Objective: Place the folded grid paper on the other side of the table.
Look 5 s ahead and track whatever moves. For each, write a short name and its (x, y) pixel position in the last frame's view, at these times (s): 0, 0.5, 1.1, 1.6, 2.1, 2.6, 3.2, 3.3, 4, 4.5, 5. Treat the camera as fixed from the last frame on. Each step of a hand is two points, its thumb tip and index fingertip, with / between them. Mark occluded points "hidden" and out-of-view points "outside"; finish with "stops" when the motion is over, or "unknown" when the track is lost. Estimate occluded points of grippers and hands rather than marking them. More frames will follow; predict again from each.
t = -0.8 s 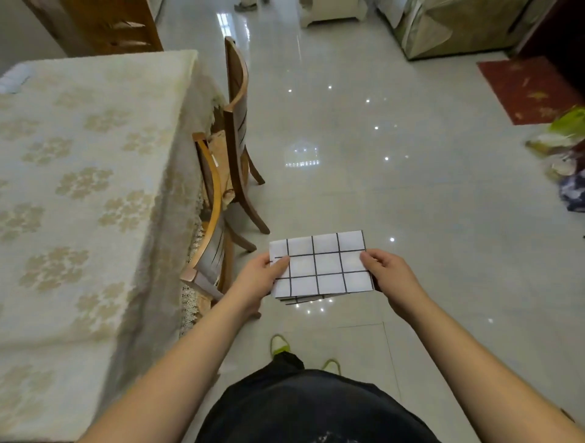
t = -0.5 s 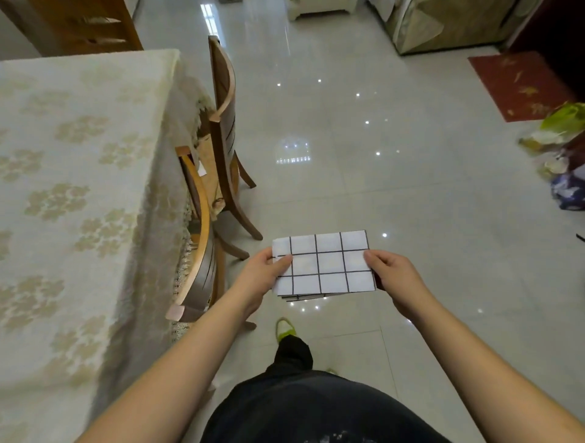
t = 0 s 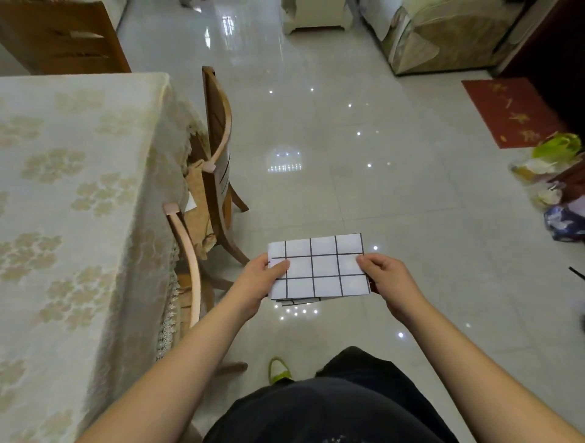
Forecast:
folded white grid paper: (318, 268) (351, 181) (328, 126) (297, 72) (285, 34) (249, 16) outside outside outside outside outside
left hand: (289, 261)/(289, 254) (326, 176)/(324, 173) (306, 128)/(306, 129) (276, 71)/(278, 75) (264, 34)/(266, 38) (229, 21)/(232, 20) (168, 3)/(171, 1) (161, 4)/outside outside outside outside
right hand: (358, 258)/(350, 264) (380, 171)/(375, 179) (354, 116)/(353, 120) (319, 62)/(318, 68) (303, 24)/(302, 29) (263, 5)/(263, 11) outside outside outside outside outside

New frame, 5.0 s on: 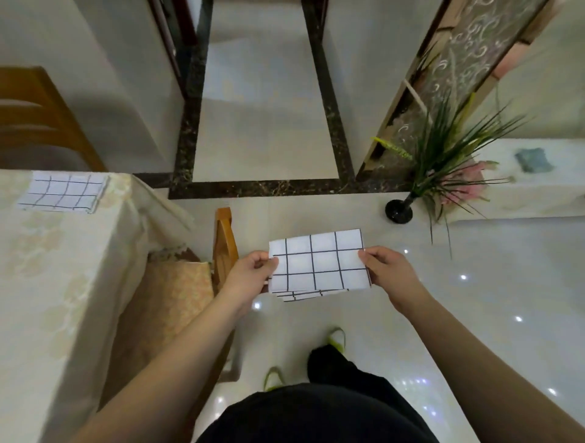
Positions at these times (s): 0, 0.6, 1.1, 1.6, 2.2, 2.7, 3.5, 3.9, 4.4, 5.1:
folded white grid paper: (319, 263) (311, 170) (272, 137) (212, 115) (133, 124) (85, 145) (56, 189) (65, 193) stops
left hand: (278, 261)/(278, 264) (280, 168)/(282, 171) (242, 138)/(246, 142) (182, 120)/(185, 121) (115, 141)/(117, 141) (86, 164)/(88, 163) (81, 197)/(89, 196) (87, 196)/(92, 212) (70, 179)/(57, 209) (80, 184)/(78, 215)
right hand: (360, 253)/(355, 257) (340, 155)/(337, 157) (296, 118)/(295, 123) (233, 96)/(232, 96) (136, 101)/(135, 103) (68, 126)/(69, 129) (16, 184)/(16, 186) (23, 191)/(25, 194) (44, 189)/(36, 211) (66, 197)/(48, 218)

